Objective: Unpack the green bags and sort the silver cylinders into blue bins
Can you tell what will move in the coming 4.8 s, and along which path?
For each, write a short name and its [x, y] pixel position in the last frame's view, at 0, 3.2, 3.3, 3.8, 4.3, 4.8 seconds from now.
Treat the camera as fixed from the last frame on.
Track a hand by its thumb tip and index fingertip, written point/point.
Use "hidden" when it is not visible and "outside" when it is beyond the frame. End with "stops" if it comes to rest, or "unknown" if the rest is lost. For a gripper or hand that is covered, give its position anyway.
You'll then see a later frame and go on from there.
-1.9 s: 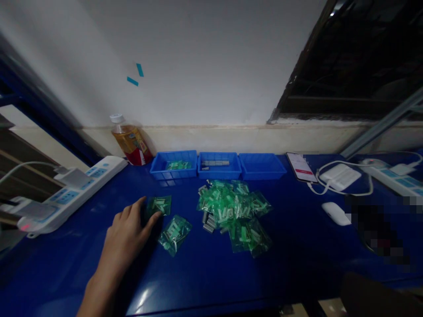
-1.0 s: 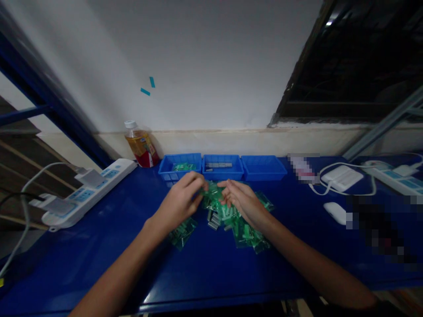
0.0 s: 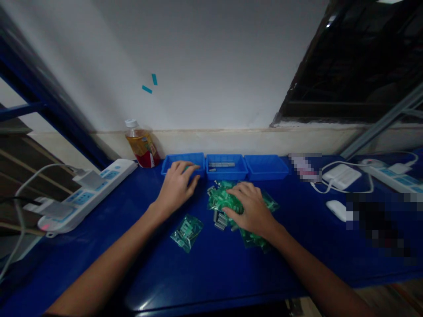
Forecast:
small green plastic bag: hidden [215, 183] [217, 190] [211, 189] [183, 164] [184, 164]
small green plastic bag: [186, 232] [186, 232] [186, 232] [186, 232] [186, 232] [196, 235]
left hand: [199, 176]/[200, 168] [203, 190]/[211, 188] [205, 194]/[215, 194] [217, 185]/[215, 190] [182, 168]/[183, 156] [197, 185]/[205, 182]
right hand: [225, 207]/[227, 193] [228, 186]/[223, 183] [228, 186]/[223, 183] [224, 202]/[213, 199] [191, 254]/[186, 235] [194, 248]/[192, 224]

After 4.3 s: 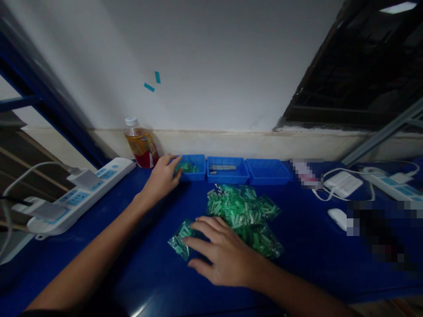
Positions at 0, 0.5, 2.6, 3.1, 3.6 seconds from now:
small green plastic bag: [182, 240] [195, 242] [229, 206] stops
left hand: [182, 170]/[184, 158] [198, 189]/[206, 186] unknown
right hand: [190, 264]/[185, 243] [193, 257]/[191, 230] [228, 213]/[227, 214] [227, 213]/[227, 214] [236, 210]/[225, 204]

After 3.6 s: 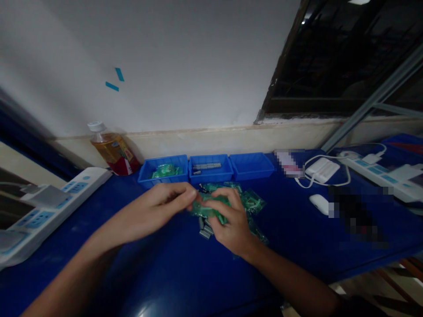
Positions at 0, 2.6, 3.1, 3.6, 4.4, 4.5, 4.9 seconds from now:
small green plastic bag: [205, 208] [163, 171] stops

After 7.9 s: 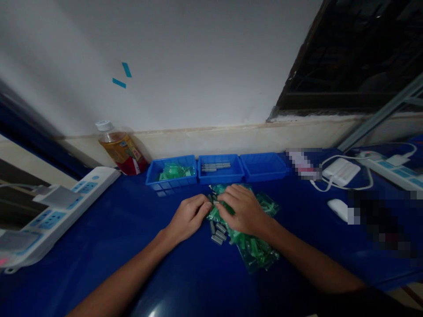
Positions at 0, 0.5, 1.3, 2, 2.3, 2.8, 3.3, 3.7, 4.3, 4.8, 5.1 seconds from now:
short silver cylinder: [215, 203] [257, 169] [256, 170] [252, 169] stops
small green plastic bag: hidden hidden [211, 194] [221, 189] [218, 198] [173, 164] [179, 170] stops
short silver cylinder: hidden hidden hidden hidden hidden hidden hidden hidden [216, 215] [219, 209] [217, 204]
left hand: [210, 201]/[207, 213] [212, 204]/[211, 197] [202, 196]/[200, 194] [211, 205]/[216, 199] [213, 184]/[212, 195] [171, 159]/[173, 164] [191, 171]/[191, 172] [202, 207]/[203, 203] [213, 215]/[211, 218] [218, 216]/[219, 208] [215, 209]/[216, 212]
right hand: [220, 201]/[221, 203] [260, 171]/[260, 172] [256, 173]/[255, 175] [228, 196]/[224, 199] [233, 201]/[219, 194] [224, 204]/[217, 200] [230, 197]/[224, 198] [228, 200]/[224, 202] [221, 216]/[215, 212] [221, 209]/[220, 213] [220, 211]/[218, 207]

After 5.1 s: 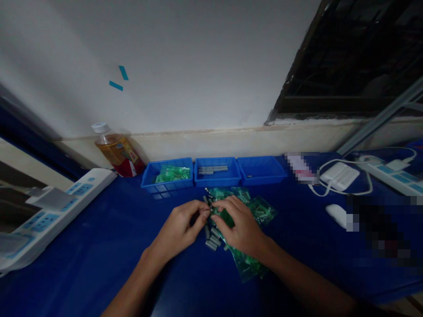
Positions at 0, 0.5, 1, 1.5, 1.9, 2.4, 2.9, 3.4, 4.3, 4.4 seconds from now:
short silver cylinder: [211, 209] [244, 180] [253, 175] [249, 174] stops
long silver cylinder: hidden hidden [204, 222] [205, 218] [210, 215] [215, 215] [214, 213] [215, 211] [215, 214] [215, 215]
left hand: [209, 214]/[210, 216] [199, 216]/[203, 214] [196, 225]/[201, 221] [202, 214]/[200, 220] [206, 210]/[203, 219] [210, 212]/[207, 220] [210, 214]/[208, 221] stops
right hand: [215, 216]/[212, 212] [247, 184]/[246, 182] [257, 178]/[256, 175] [240, 191]/[238, 188] [216, 218]/[215, 215] [216, 218]/[216, 216] [217, 217]/[216, 218] [220, 212]/[218, 215] [217, 220]/[217, 223] [217, 220]/[216, 222]

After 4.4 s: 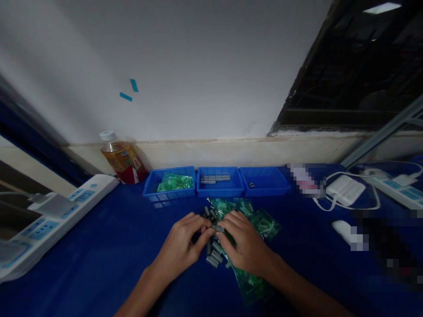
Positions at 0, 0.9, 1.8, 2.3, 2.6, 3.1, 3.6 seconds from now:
long silver cylinder: [217, 228] [219, 228] [218, 224] [219, 226] [216, 224] [221, 182] [217, 179]
left hand: [213, 229]/[211, 235] [215, 234]/[219, 227] [214, 227]/[212, 233] [214, 230]/[218, 222] [214, 227]/[215, 226] [198, 222]/[199, 214] [201, 228]/[203, 228]
right hand: [219, 233]/[218, 236] [221, 230]/[226, 242] [220, 228]/[217, 225] [221, 229]/[220, 231] [219, 229]/[218, 223] [223, 184]/[224, 182] [221, 182]/[220, 179]

